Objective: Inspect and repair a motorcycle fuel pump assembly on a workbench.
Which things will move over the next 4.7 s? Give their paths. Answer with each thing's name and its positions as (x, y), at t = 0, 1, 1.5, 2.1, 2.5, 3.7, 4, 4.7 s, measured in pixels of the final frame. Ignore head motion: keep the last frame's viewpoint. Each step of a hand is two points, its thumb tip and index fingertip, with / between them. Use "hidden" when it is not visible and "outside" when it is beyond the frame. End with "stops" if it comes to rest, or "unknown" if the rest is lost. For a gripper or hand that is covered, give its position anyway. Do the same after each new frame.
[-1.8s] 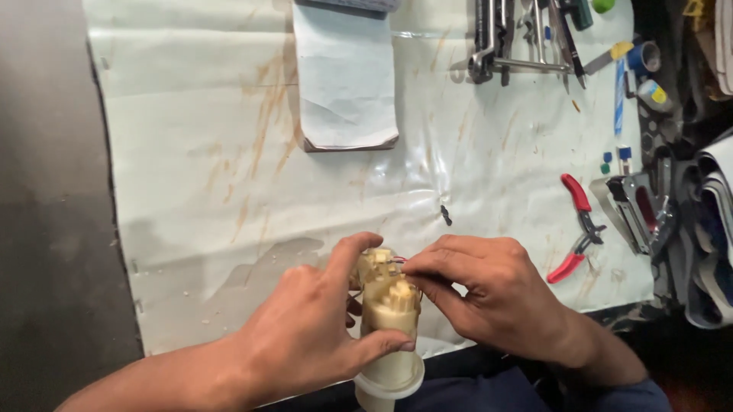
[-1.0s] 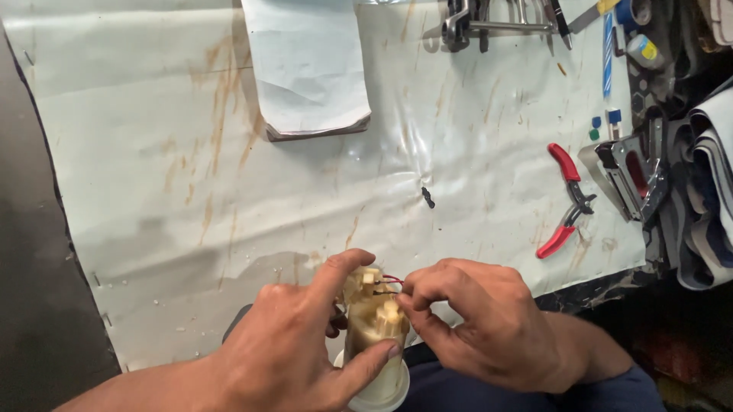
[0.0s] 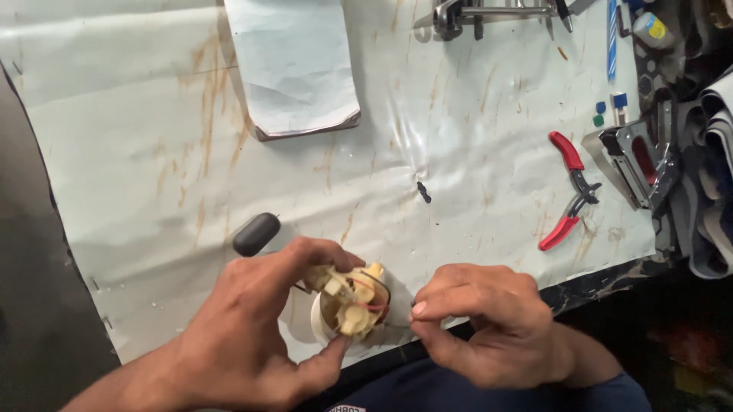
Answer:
cream plastic fuel pump assembly with black float: (353, 303) (353, 325) (353, 311) (343, 313) (327, 339) (358, 343) stops
left hand: (340, 340)/(349, 263) (324, 368)/(353, 284) (345, 346)/(338, 264) (350, 344)/(337, 257) (342, 352)/(333, 259) (373, 361)/(356, 271) (372, 362)/(358, 274) (368, 365)/(358, 273)
right hand: (416, 326)/(419, 310) (390, 342)/(388, 318) (402, 341)/(411, 332) (382, 325)/(373, 303) (377, 323)/(360, 307) (382, 318)/(387, 310) (381, 317)/(389, 307) (378, 317)/(386, 304)

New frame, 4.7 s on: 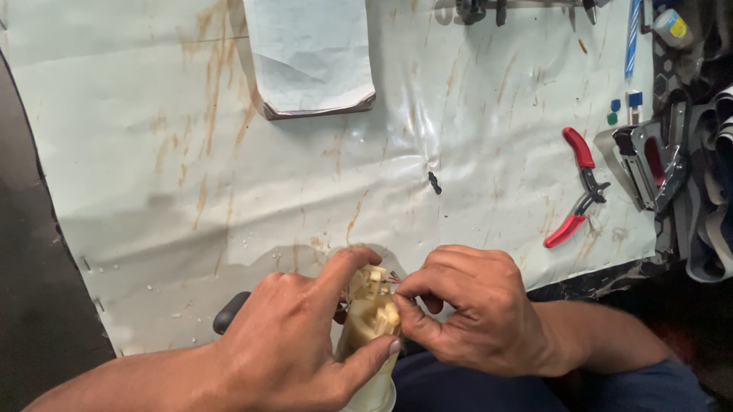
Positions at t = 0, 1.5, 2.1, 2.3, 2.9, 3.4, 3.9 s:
cream plastic fuel pump assembly with black float: (371, 326) (362, 308) (363, 312) (372, 316) (379, 290) (369, 294) (368, 291)
left hand: (380, 349)/(370, 256) (331, 343)/(363, 253) (329, 345)/(375, 237) (344, 357)/(394, 294) (382, 341)/(376, 305) (361, 330)/(387, 314) (353, 323)/(388, 295)
right hand: (393, 301)/(403, 289) (414, 300)/(415, 289) (414, 334)/(408, 324) (408, 356)/(410, 350) (408, 335)/(423, 329) (395, 345)/(410, 344) (407, 320)/(419, 318)

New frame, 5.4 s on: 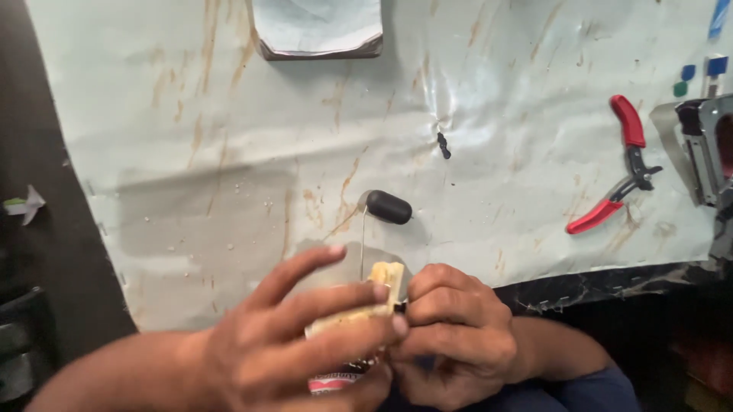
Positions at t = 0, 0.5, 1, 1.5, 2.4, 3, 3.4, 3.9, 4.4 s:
cream plastic fuel pump assembly with black float: (364, 322) (384, 327) (374, 315) (353, 319) stops
left hand: (376, 374)/(376, 370) (381, 386)/(382, 358) (360, 369)/(386, 326) (372, 369)/(354, 345) (358, 365)/(347, 351) (363, 359)/(347, 351) (354, 346)/(346, 337) (362, 347)/(346, 333) (369, 354)/(358, 341)
right hand: (388, 349)/(400, 344) (375, 386)/(414, 318) (366, 346)/(382, 287) (360, 360)/(365, 308) (354, 365)/(367, 306) stops

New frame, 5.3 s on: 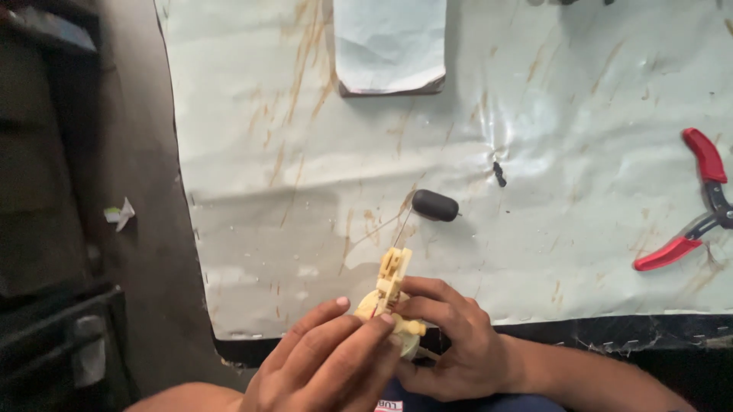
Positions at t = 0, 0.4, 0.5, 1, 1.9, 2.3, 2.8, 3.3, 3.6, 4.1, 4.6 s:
cream plastic fuel pump assembly with black float: (391, 319) (391, 323) (396, 321) (398, 314) (384, 310) (373, 318) (389, 319) (392, 302) (395, 300) (399, 299) (419, 292)
left hand: (387, 347)/(389, 329) (380, 340)/(377, 332) (378, 333)/(382, 329) (422, 349)/(390, 291) (396, 345)/(395, 264) (373, 343)/(384, 275) (394, 349)/(398, 277) (384, 340)/(369, 251) (360, 331)/(316, 257) (354, 299)/(366, 278) (380, 322)/(385, 319)
right hand: (390, 357)/(403, 305) (387, 359)/(401, 305) (388, 361)/(401, 301) (399, 361)/(397, 289) (399, 347)/(424, 305) (415, 333)/(421, 325) (403, 341)/(432, 333) (394, 369)/(422, 284) (382, 348)/(396, 269) (386, 341)/(399, 260) (395, 329)/(430, 251)

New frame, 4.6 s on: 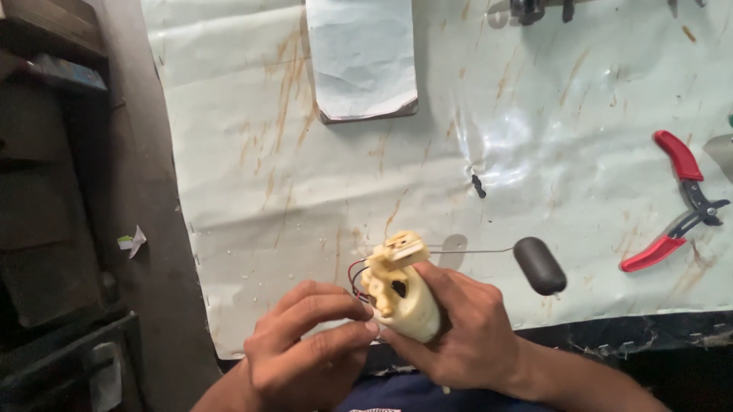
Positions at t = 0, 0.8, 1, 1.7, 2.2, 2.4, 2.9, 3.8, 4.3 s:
cream plastic fuel pump assembly with black float: (403, 296) (409, 292) (410, 293) (403, 290) (405, 293) (401, 292) (404, 299) (405, 304) (396, 275)
left hand: (368, 326)/(370, 321) (368, 297)/(380, 271) (370, 292)/(364, 247) (359, 285)/(364, 264) (362, 282)/(367, 271) (364, 294)/(369, 285) (376, 289)/(375, 281) (369, 293)/(365, 279) (368, 299)/(368, 292)
right hand: (384, 334)/(412, 259) (404, 339)/(408, 260) (408, 339)/(410, 263) (417, 306)/(416, 272) (396, 294)/(378, 272) (394, 309)/(376, 289) (381, 284)/(392, 275) (422, 348)/(404, 281) (431, 292)/(393, 244)

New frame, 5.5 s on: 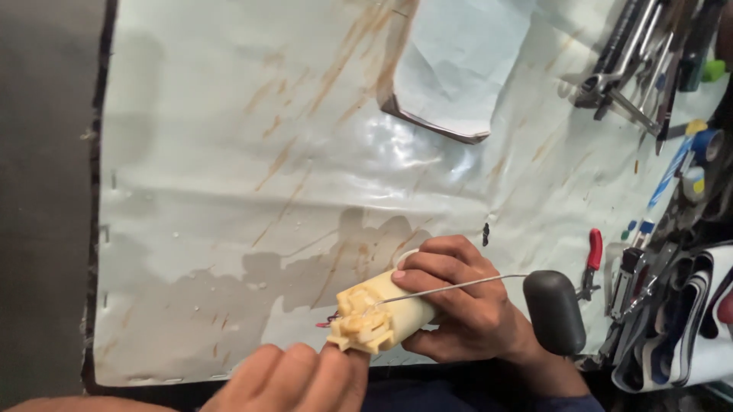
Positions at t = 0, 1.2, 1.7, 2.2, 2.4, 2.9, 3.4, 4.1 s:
left hand: (331, 342)/(335, 338) (335, 355)/(334, 353) (328, 356)/(341, 346) (334, 352)/(330, 356) (330, 351)/(327, 355) (329, 350)/(334, 346) (336, 345)/(342, 342) (342, 338)/(332, 343)

